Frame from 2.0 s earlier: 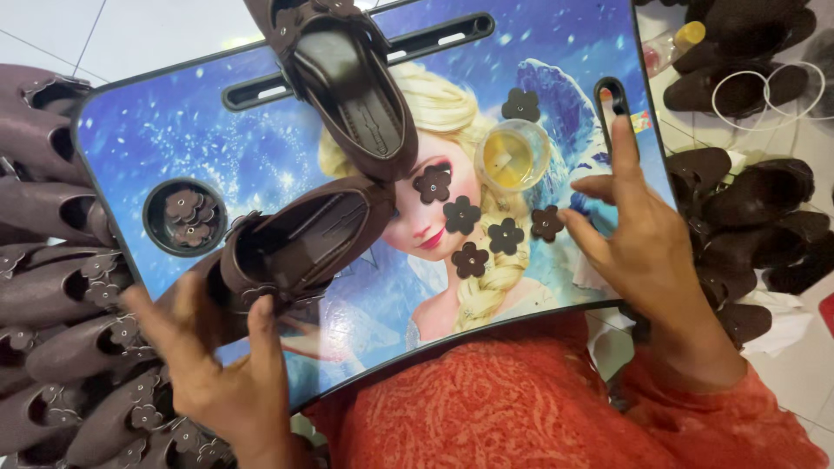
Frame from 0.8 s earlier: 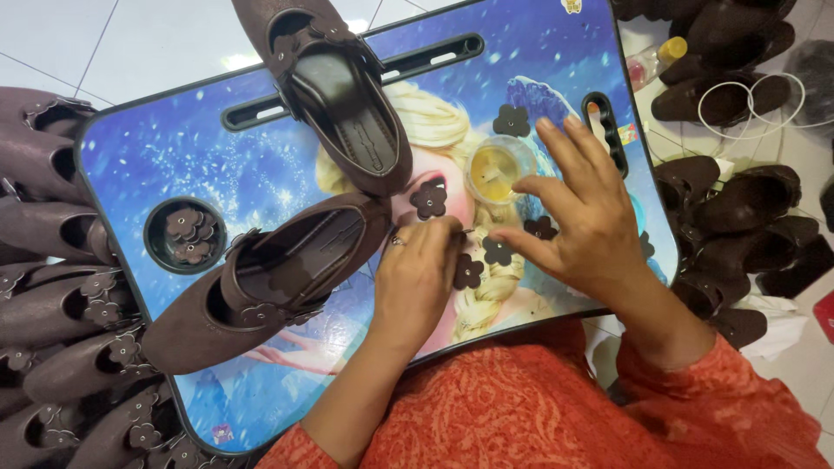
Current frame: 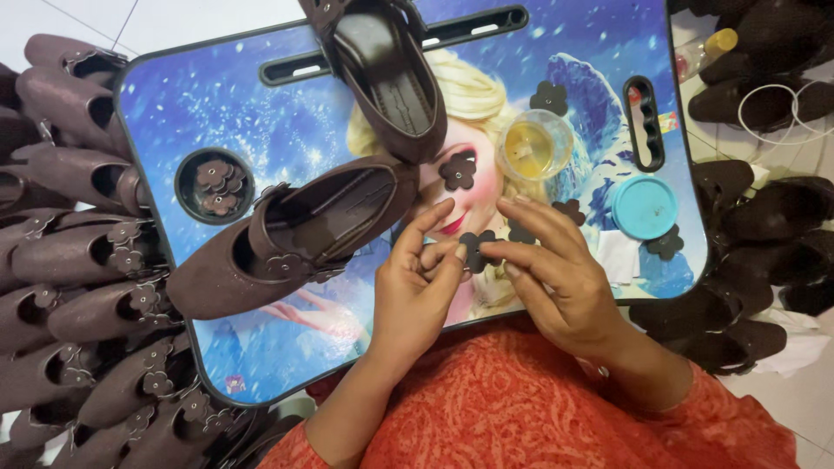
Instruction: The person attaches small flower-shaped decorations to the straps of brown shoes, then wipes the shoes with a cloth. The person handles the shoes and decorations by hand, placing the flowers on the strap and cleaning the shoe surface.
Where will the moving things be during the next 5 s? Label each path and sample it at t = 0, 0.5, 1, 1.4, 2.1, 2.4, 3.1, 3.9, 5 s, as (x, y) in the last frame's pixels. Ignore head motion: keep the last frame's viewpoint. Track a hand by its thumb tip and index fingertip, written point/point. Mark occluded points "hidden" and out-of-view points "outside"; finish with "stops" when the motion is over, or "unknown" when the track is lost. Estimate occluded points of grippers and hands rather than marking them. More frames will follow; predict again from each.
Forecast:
brown strap shoe: (293, 237) (293, 237) (293, 237) (293, 237) (293, 237) (293, 237) (298, 273) (305, 283) (306, 288)
brown flower decoration: (477, 250) (463, 262) (457, 263) (453, 263) (372, 366) (258, 437) (189, 406) (232, 379) (248, 374)
left hand: (460, 253)/(449, 206) (441, 270)/(409, 203) (434, 267)/(402, 200) (433, 266)/(400, 199) (333, 365)/(326, 278) (224, 438)/(231, 357) (111, 368)/(86, 311) (128, 413)/(119, 349) (136, 416)/(130, 355)
right hand: (513, 268)/(491, 246) (488, 294)/(465, 275) (496, 277)/(470, 252) (486, 276)/(460, 250) (385, 363)/(371, 340) (285, 433)/(180, 420) (169, 433)/(78, 338) (208, 400)/(170, 301) (228, 398)/(233, 306)

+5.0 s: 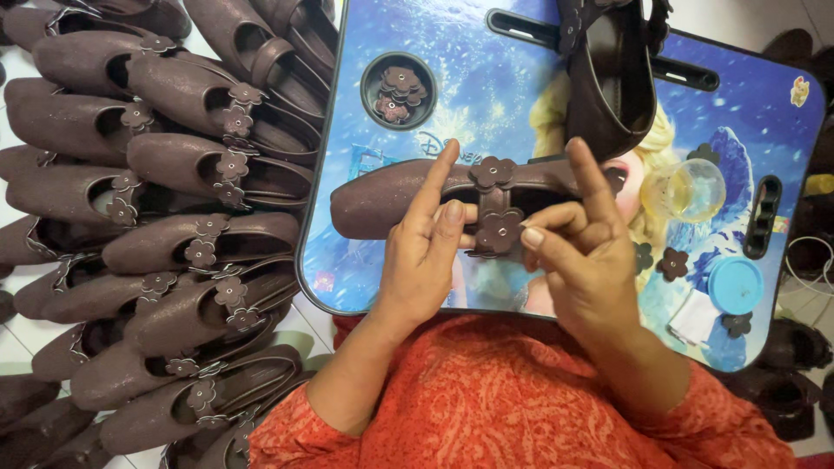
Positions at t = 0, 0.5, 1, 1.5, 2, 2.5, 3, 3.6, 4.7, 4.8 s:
brown strap shoe: (469, 199) (468, 204) (466, 204) (465, 206) (465, 202) (464, 202) (471, 193) (469, 194) (468, 222) (468, 222)
brown flower decoration: (500, 231) (495, 235) (494, 230) (490, 226) (492, 218) (492, 215) (497, 192) (494, 191) (510, 232) (508, 233)
left hand: (457, 203)/(448, 145) (462, 209)/(450, 153) (466, 212)/(451, 155) (490, 230)/(455, 154) (494, 230)/(462, 154) (494, 224)/(463, 144) (499, 195)/(479, 128) (494, 192)/(477, 129) (491, 257)/(484, 198) (495, 266)/(485, 202)
right hand: (532, 233)/(575, 146) (529, 243)/(564, 170) (525, 238)/(559, 163) (516, 238)/(550, 167) (510, 244)/(569, 172) (508, 243)/(561, 170) (485, 253)/(560, 166) (684, 282)/(797, 259) (517, 287)/(636, 235) (518, 278)/(619, 240)

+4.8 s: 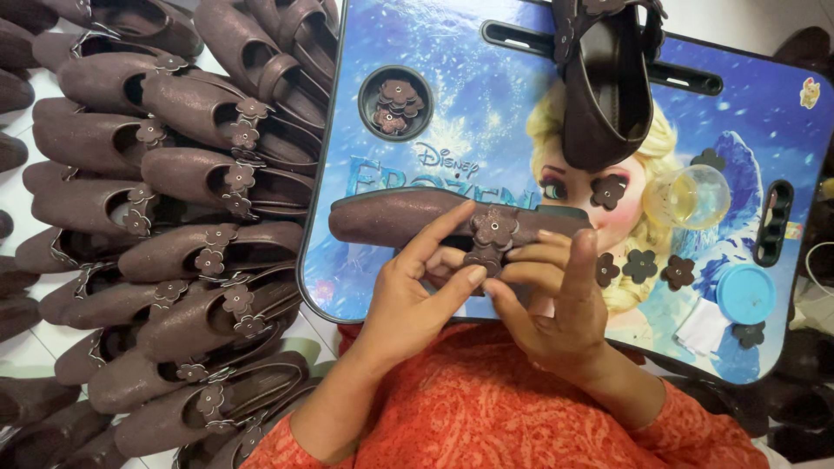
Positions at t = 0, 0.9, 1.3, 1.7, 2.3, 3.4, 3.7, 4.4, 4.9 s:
brown strap shoe: (463, 228) (462, 228) (463, 236) (474, 255) (507, 234) (497, 94) (508, 97) (547, 71) (547, 71)
brown flower decoration: (490, 241) (484, 246) (487, 257) (502, 278) (497, 246) (498, 60) (521, 74) (555, 49) (555, 49)
brown flower decoration: (607, 191) (607, 191) (607, 191) (607, 191) (607, 191) (607, 191) (607, 191) (629, 202) (653, 237)
left hand: (478, 276)/(468, 208) (475, 274)/(461, 202) (481, 286)/(473, 221) (497, 274)/(493, 202) (504, 197)/(486, 136) (468, 241)/(426, 187) (569, 253)/(576, 227) (679, 247)/(699, 210) (696, 282)/(722, 249)
right hand: (503, 288)/(601, 248) (499, 256)/(540, 260) (514, 273)/(624, 286) (537, 300)/(655, 310) (564, 286)/(596, 259) (587, 151)/(677, 45) (796, 254)/outside (722, 280)/(824, 249) (804, 284)/outside

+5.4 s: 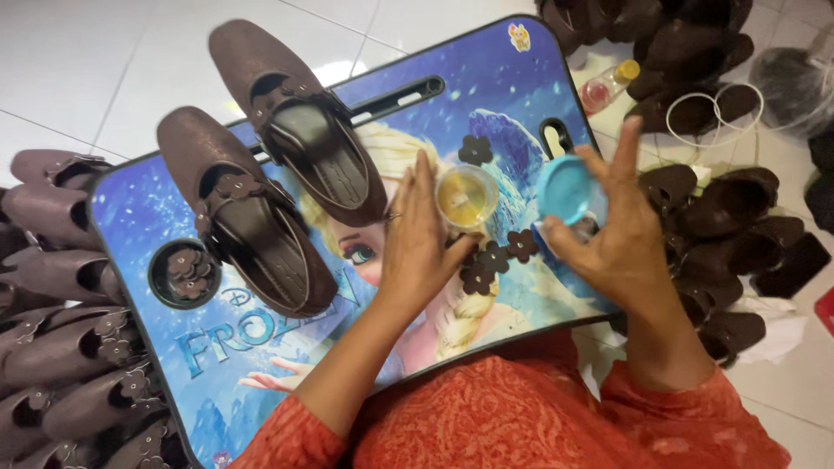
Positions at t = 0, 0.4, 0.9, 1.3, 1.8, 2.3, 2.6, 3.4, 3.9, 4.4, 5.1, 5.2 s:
round blue lid: (568, 190) (448, 172) (441, 159) (439, 160) (446, 162) (452, 156) (448, 153) (153, 250) (155, 267) (170, 258) stops
clear plastic glue cup: (465, 197) (442, 183) (434, 168) (432, 169) (441, 172) (452, 167) (448, 163) (172, 259) (172, 271) (191, 256) stops
small white cloth: hidden hidden hidden hidden hidden hidden (560, 188) (547, 207) (539, 217) stops
left hand: (472, 236)/(416, 153) (438, 199)/(366, 114) (430, 186)/(373, 102) (429, 187)/(383, 110) (437, 185)/(407, 116) (432, 185)/(399, 127) (424, 189)/(394, 131) (165, 266)/(64, 256) (201, 275)/(100, 267) (225, 274)/(100, 275) (185, 262)/(103, 260) (193, 263)/(108, 260)
right hand: (547, 223)/(633, 118) (433, 193)/(435, 84) (425, 182)/(460, 63) (421, 186)/(454, 67) (475, 196)/(528, 116) (455, 197)/(506, 109) (533, 185)/(553, 159) (451, 186)/(471, 135) (519, 197)/(555, 149) (466, 186)/(483, 114) (580, 133)/(641, 67) (598, 70)/outside

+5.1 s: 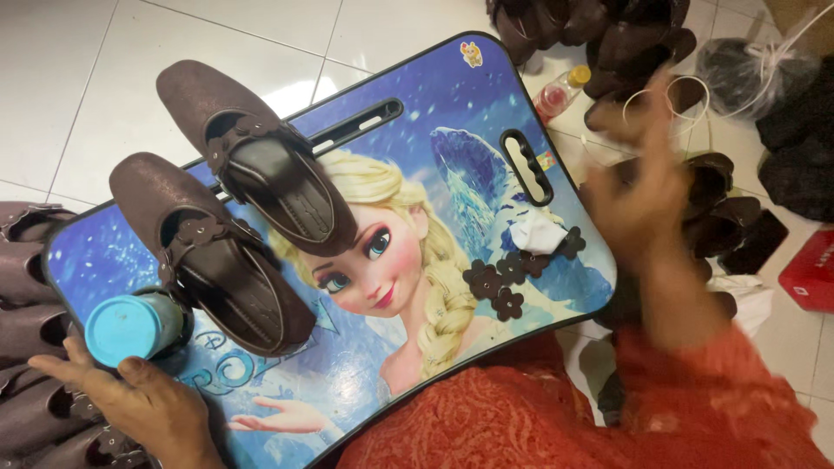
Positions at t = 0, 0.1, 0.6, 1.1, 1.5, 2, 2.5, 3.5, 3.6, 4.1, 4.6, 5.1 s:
brown strap shoe: (211, 254) (211, 254) (211, 254) (211, 254) (193, 218) (202, 231) stops
brown flower decoration: (194, 231) (194, 231) (194, 231) (194, 231) (172, 187) (171, 193) (171, 193) (171, 193) (171, 193) (171, 193) (171, 193) hidden
brown flower decoration: (568, 242) (568, 242) (568, 242) (568, 242) (568, 242) (568, 242) (568, 242) (565, 253) (564, 251) (579, 281) (464, 355) (408, 370)
plastic bottle with yellow cap: (560, 92) (560, 92) (621, 17) (399, 238) (414, 248) stops
left hand: (129, 359)/(26, 364) (138, 360)/(33, 363) (91, 372)/outside (309, 352)/(181, 355) (283, 312)/(215, 293) (355, 332)/(316, 323) (441, 334)/(436, 310) (472, 335)/(468, 294) (469, 336)/(465, 296) (460, 343)/(459, 312) (422, 415)/(421, 397) (371, 424)/(358, 405)
right hand: (586, 148)/(653, 68) (591, 73)/outside (623, 59)/(654, 6) (396, 269)/(374, 191) (412, 312)/(434, 186) (511, 211)/(542, 120) (577, 262)/(590, 207) (565, 276)/(620, 210) (571, 271)/(615, 212) (598, 287)/(690, 242) (477, 378)/(527, 310) (412, 408)/(436, 336)

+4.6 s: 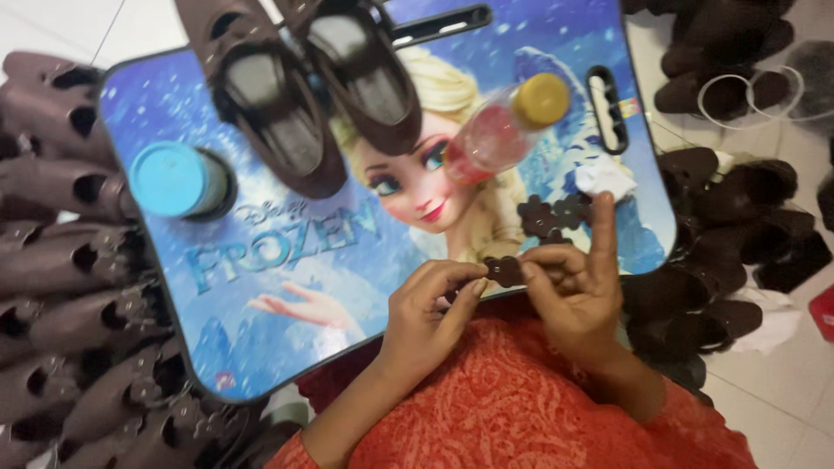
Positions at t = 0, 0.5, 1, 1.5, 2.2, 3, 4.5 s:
brown flower decoration: (504, 271) (428, 288) (425, 274) (372, 238) (373, 227) (366, 235) (374, 243)
left hand: (478, 286)/(479, 269) (414, 296)/(404, 275) (412, 281)/(404, 253) (361, 252)/(349, 230) (358, 242)/(350, 222) (358, 243)/(346, 225) (356, 249)/(322, 225)
right hand: (534, 272)/(612, 202) (458, 291)/(499, 222) (442, 276)/(483, 205) (392, 249)/(414, 176) (395, 230)/(415, 164) (382, 260)/(379, 203) (380, 263)/(385, 255)

